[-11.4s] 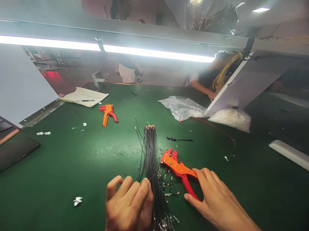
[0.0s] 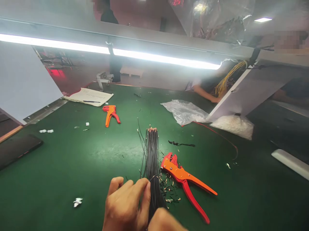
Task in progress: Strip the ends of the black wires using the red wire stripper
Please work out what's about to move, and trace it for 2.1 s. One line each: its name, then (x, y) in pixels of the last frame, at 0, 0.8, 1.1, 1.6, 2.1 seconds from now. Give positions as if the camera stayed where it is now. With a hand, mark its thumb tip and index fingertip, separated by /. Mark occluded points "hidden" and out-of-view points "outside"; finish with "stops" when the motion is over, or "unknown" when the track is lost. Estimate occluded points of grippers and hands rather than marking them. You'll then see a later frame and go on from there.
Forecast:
left hand: (144, 183)/(148, 186) (151, 189)/(155, 194) (154, 192)/(158, 198) (155, 196)/(163, 204) (155, 200)/(163, 210)
right hand: (150, 189)/(151, 186) (170, 188)/(162, 180) (171, 190)/(165, 185) (173, 188)/(168, 193) (175, 184)/(172, 191)

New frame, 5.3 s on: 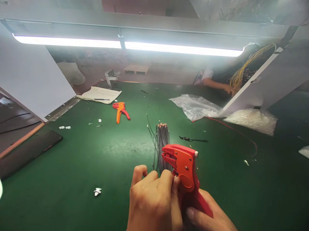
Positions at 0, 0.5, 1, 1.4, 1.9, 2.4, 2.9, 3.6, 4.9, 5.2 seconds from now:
red and orange wire stripper: (186, 177) (200, 170) (213, 162) (215, 148) (220, 151) (215, 150) (217, 152) (212, 167) (236, 170) (205, 175)
single black wire: hidden hidden hidden hidden hidden hidden hidden (164, 154) (153, 140) (160, 140)
left hand: (167, 177)/(173, 197) (170, 177)/(175, 196) (172, 181)/(179, 185) (189, 192)/(187, 186) (150, 159)/(149, 166) (153, 159)/(156, 166) (154, 153)/(150, 142) (166, 143)/(161, 136) (166, 142)/(162, 150) (178, 149)/(177, 159)

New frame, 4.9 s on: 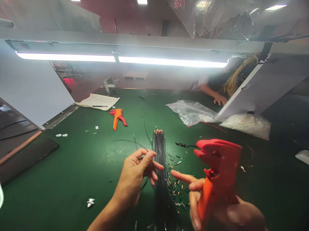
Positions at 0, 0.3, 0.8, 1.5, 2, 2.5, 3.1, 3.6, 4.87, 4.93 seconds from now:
red and orange wire stripper: (218, 180) (192, 184) (195, 175) (188, 184) (195, 172) (196, 174) (193, 174) (193, 174) (190, 185) (189, 185)
single black wire: (144, 149) (151, 149) (150, 148) (144, 148) (140, 173) (158, 191) (160, 208) (164, 206) (129, 153) (129, 153)
left hand: (156, 151)/(154, 158) (167, 158)/(168, 168) (164, 157)/(162, 170) (148, 148)/(152, 147) (166, 168)/(170, 161) (174, 176)/(182, 168) (178, 180)/(185, 175) (177, 180)/(184, 176) (161, 153)/(165, 158) (163, 154)/(166, 159)
right hand: (231, 208)/(192, 186) (212, 225)/(174, 201) (209, 210)/(175, 189) outside/(173, 210) (198, 204)/(179, 187) (197, 208)/(182, 197) (192, 195)/(182, 201) (191, 192)/(187, 205) (198, 223)/(177, 220) (195, 223)/(177, 222)

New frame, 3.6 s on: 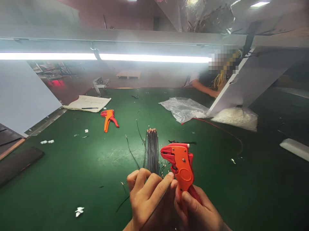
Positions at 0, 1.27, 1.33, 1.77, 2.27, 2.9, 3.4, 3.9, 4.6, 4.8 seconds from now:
red and orange wire stripper: (183, 173) (181, 185) (180, 185) (180, 186) (181, 186) (182, 187) (179, 190) (177, 190) (179, 189) (180, 190)
single black wire: (154, 210) (115, 157) (115, 158) (116, 155) (119, 150) (120, 152) (120, 150) (121, 152) (126, 153) (126, 153)
left hand: (167, 180)/(173, 177) (148, 155)/(154, 160) (150, 156)/(155, 160) (150, 158)/(150, 170) (151, 158)/(147, 174) (150, 159)/(151, 175) (148, 157)/(146, 171) (152, 157)/(144, 177) (148, 160)/(139, 183) (148, 160)/(139, 183)
right hand: (181, 192)/(178, 205) (187, 224)/(169, 222) (185, 225)/(168, 225) (178, 227)/(165, 223) unknown

